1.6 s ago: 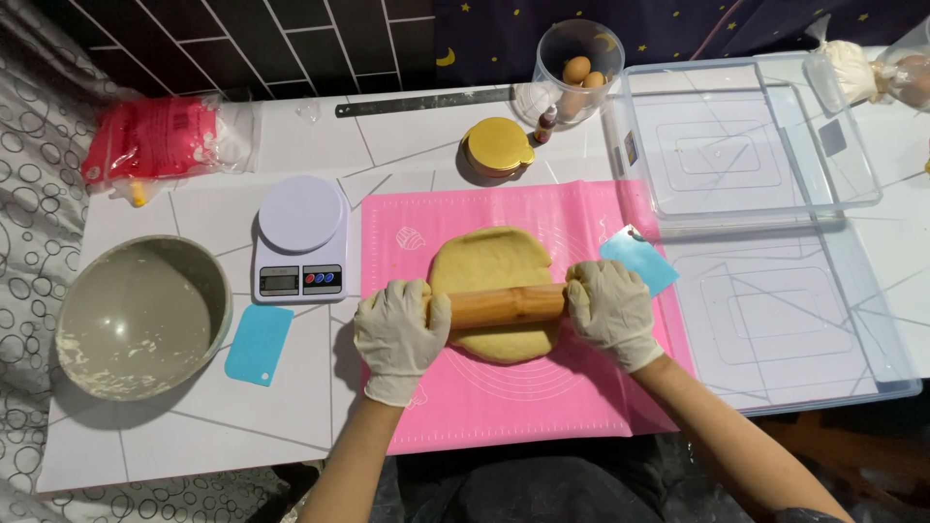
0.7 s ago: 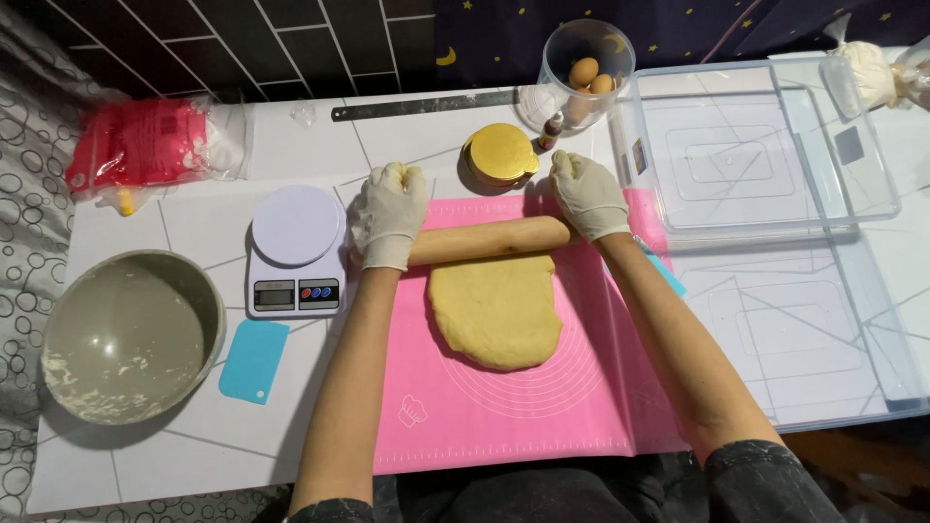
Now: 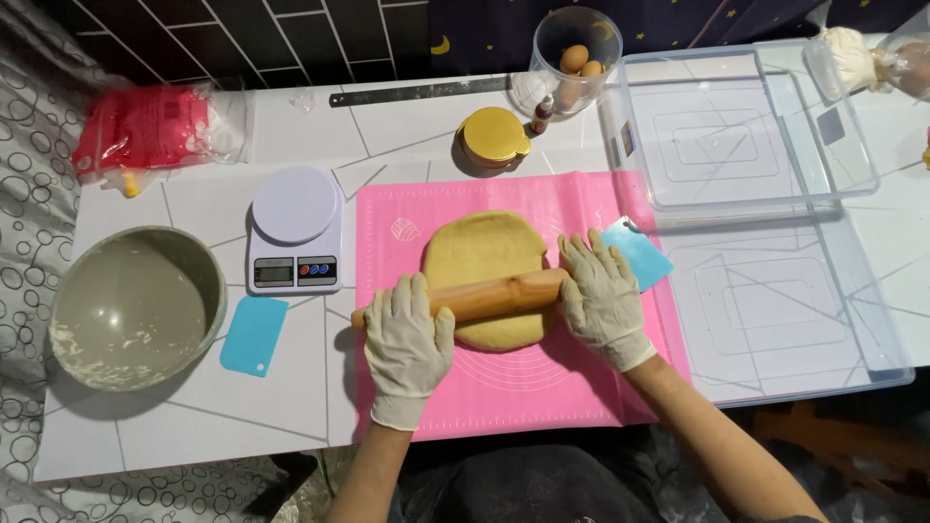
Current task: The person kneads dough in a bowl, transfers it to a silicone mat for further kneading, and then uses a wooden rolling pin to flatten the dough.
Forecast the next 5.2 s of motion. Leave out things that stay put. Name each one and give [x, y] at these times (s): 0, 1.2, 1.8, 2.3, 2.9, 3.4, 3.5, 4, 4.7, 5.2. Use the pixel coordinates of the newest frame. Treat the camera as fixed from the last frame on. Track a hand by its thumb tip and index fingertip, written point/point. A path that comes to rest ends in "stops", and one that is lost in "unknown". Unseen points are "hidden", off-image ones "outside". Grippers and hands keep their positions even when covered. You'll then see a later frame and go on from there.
wooden rolling pin: [491, 298] [478, 239] [481, 255] [490, 303] [505, 371] [498, 335] [499, 326] [488, 277] [474, 223] [474, 254]
yellow dough: [487, 280] [488, 285] [486, 286] [487, 289] [486, 298] [486, 290] [486, 288] [488, 261] [483, 274] [482, 276]
left hand: [445, 309]/[421, 274] [408, 226]/[398, 235] [419, 236]/[420, 194] [434, 309]/[422, 276] [453, 405]/[429, 369] [438, 335]/[425, 335] [437, 323]/[430, 317] [417, 242]/[415, 259] [407, 134]/[410, 162] [417, 183]/[397, 173]
right hand: [564, 280]/[558, 240] [542, 199]/[548, 215] [542, 202]/[536, 193] [564, 285]/[552, 250] [578, 391]/[581, 347] [558, 322]/[566, 301] [552, 309]/[562, 295] [550, 239]/[551, 247] [540, 118]/[538, 153] [539, 176]/[548, 168]

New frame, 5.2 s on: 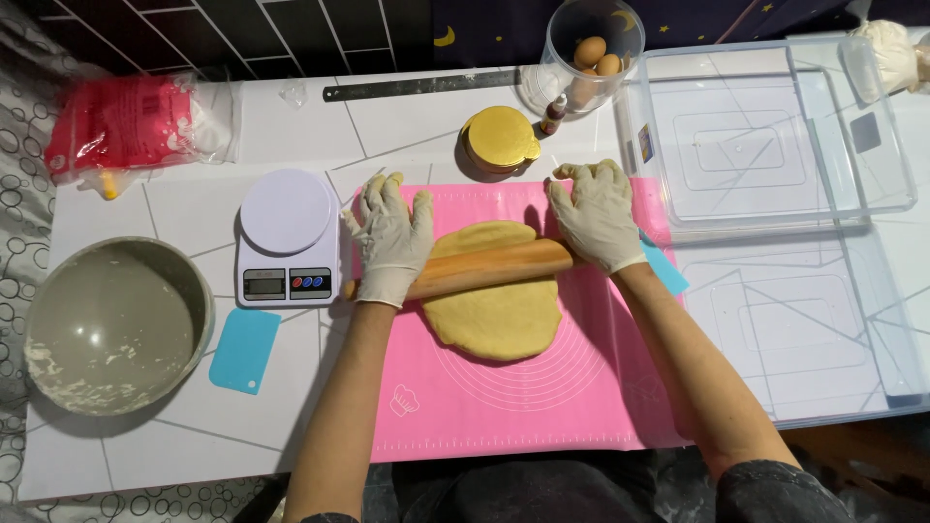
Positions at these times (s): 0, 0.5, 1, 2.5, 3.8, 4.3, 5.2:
wooden rolling pin: [481, 269] [498, 318] [506, 379] [477, 222] [495, 326] [508, 377] [505, 323]
yellow dough: [490, 292] [495, 299] [493, 308] [491, 298] [495, 308] [494, 312] [498, 304]
left hand: [422, 194]/[401, 180] [454, 299]/[409, 253] [461, 408]/[420, 365] [394, 155]/[399, 174] [444, 351]/[426, 311] [440, 431]/[428, 405] [446, 335]/[422, 323]
right hand: [552, 186]/[562, 176] [572, 281]/[561, 241] [587, 394]/[593, 345] [563, 147]/[558, 158] [575, 325]/[579, 274] [602, 396]/[602, 359] [573, 299]/[580, 300]

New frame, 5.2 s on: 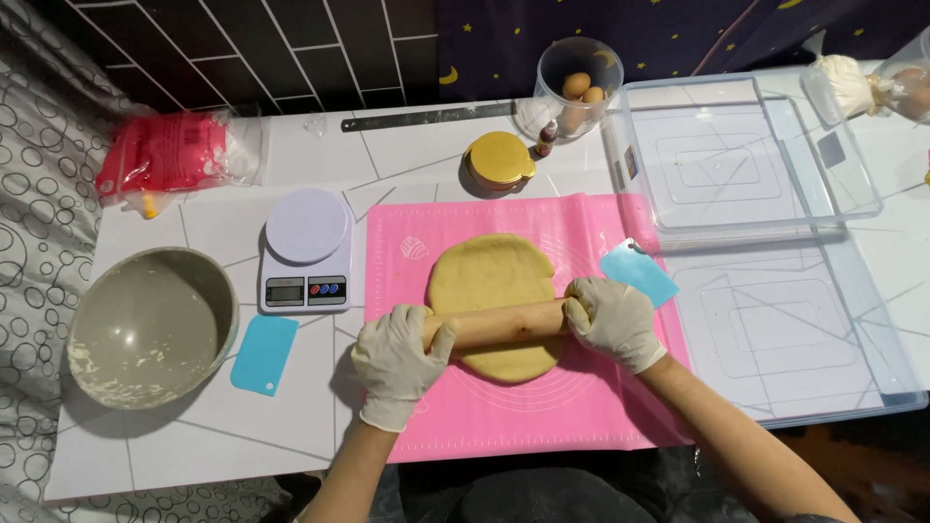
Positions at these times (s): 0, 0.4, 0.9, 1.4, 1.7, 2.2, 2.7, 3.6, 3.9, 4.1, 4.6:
wooden rolling pin: [503, 324] [493, 274] [481, 232] [485, 258] [489, 282] [497, 324] [502, 362] [502, 334] [499, 302] [493, 273] [478, 231]
left hand: [447, 335]/[425, 324] [403, 239]/[407, 262] [398, 167]/[400, 177] [427, 222]/[409, 194] [442, 269]/[405, 229] [452, 345]/[420, 303] [445, 412]/[424, 371] [443, 335]/[418, 341] [409, 280]/[412, 297] [403, 236]/[410, 250] [402, 166]/[407, 183]
right hand: [565, 301]/[573, 304] [571, 230]/[566, 247] [551, 160]/[556, 179] [552, 190]/[552, 183] [556, 239]/[553, 207] [576, 309]/[564, 266] [594, 374]/[584, 327] [582, 307]/[579, 311] [577, 268]/[571, 277] [580, 228]/[567, 239] [549, 155]/[557, 181]

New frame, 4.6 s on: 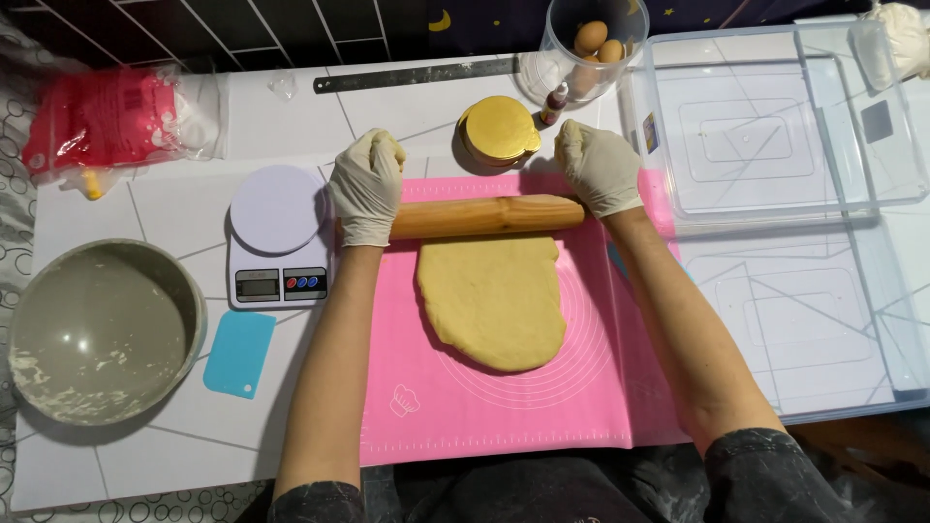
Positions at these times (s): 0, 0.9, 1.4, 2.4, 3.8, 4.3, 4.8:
wooden rolling pin: [480, 216] [494, 290] [504, 338] [507, 370] [480, 229] [487, 262] [494, 301]
left hand: [391, 143]/[398, 163] [448, 291]/[409, 243] [443, 366]/[426, 323] [462, 404]/[423, 358] [423, 168]/[402, 158] [437, 244]/[402, 203] [447, 316]/[411, 273]
right hand: [564, 126]/[570, 156] [566, 254]/[561, 215] [584, 324]/[584, 277] [598, 351]/[599, 330] [550, 150]/[556, 164] [560, 207]/[552, 178] [575, 283]/[564, 237]

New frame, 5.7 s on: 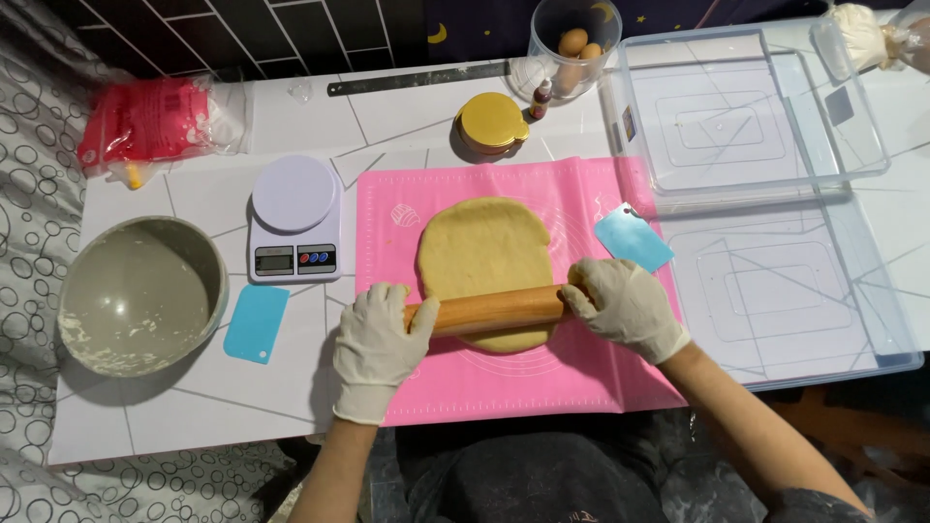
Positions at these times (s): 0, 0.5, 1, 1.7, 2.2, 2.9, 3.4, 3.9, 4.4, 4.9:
wooden rolling pin: [493, 311] [475, 235] [476, 235] [487, 285] [492, 322] [478, 257] [485, 294] [494, 337] [494, 353] [488, 310]
left hand: [431, 309]/[408, 311] [401, 227]/[389, 245] [412, 205]/[405, 171] [432, 283]/[397, 244] [429, 349]/[408, 315] [395, 202]/[394, 208] [419, 272]/[400, 248] [438, 349]/[414, 331] [446, 365]/[416, 350] [412, 303]/[415, 310]
right hand: [566, 291]/[569, 287] [536, 203]/[544, 209] [529, 184]/[517, 173] [558, 261]/[545, 216] [574, 321]/[565, 276] [548, 194]/[540, 187] [553, 271]/[540, 231] [565, 330]/[568, 307] [556, 346]/[575, 329] [552, 285]/[554, 280]

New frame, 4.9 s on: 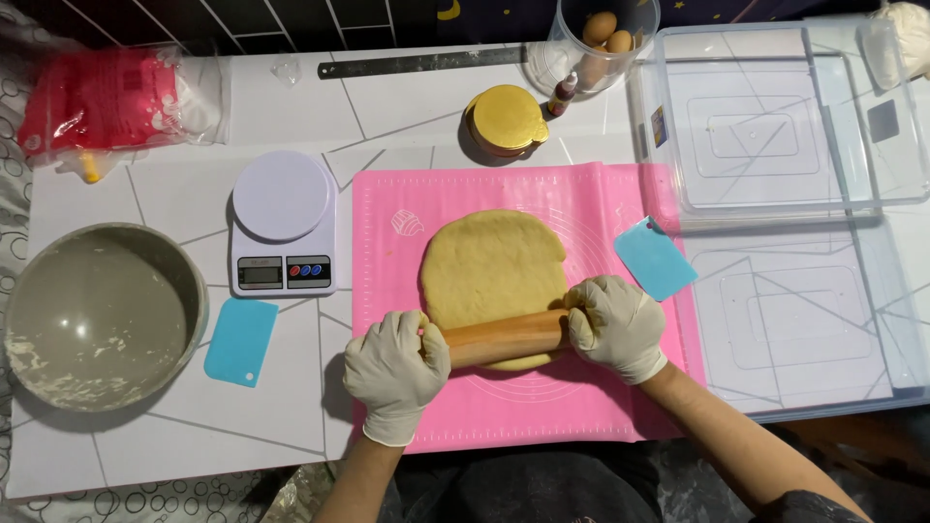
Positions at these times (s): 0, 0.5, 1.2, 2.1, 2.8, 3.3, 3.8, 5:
wooden rolling pin: [501, 338] [495, 284] [488, 266] [503, 355] [512, 406] [491, 299] [495, 254] [488, 229]
yellow dough: [494, 288] [496, 264] [496, 278] [497, 296] [496, 301] [498, 307] [499, 298] [496, 288]
left hand: [419, 331]/[422, 338] [397, 237]/[400, 258] [415, 204]/[396, 184] [459, 371]/[427, 331] [458, 439]/[430, 396] [442, 341]/[417, 294] [415, 224]/[406, 247] [426, 206]/[408, 167]
right hand: [571, 312]/[572, 304] [577, 216]/[566, 228] [550, 178]/[553, 171] [586, 335]/[582, 284] [596, 401]/[601, 369] [573, 266]/[580, 257] [573, 199]/[564, 207] [558, 168]/[558, 145]

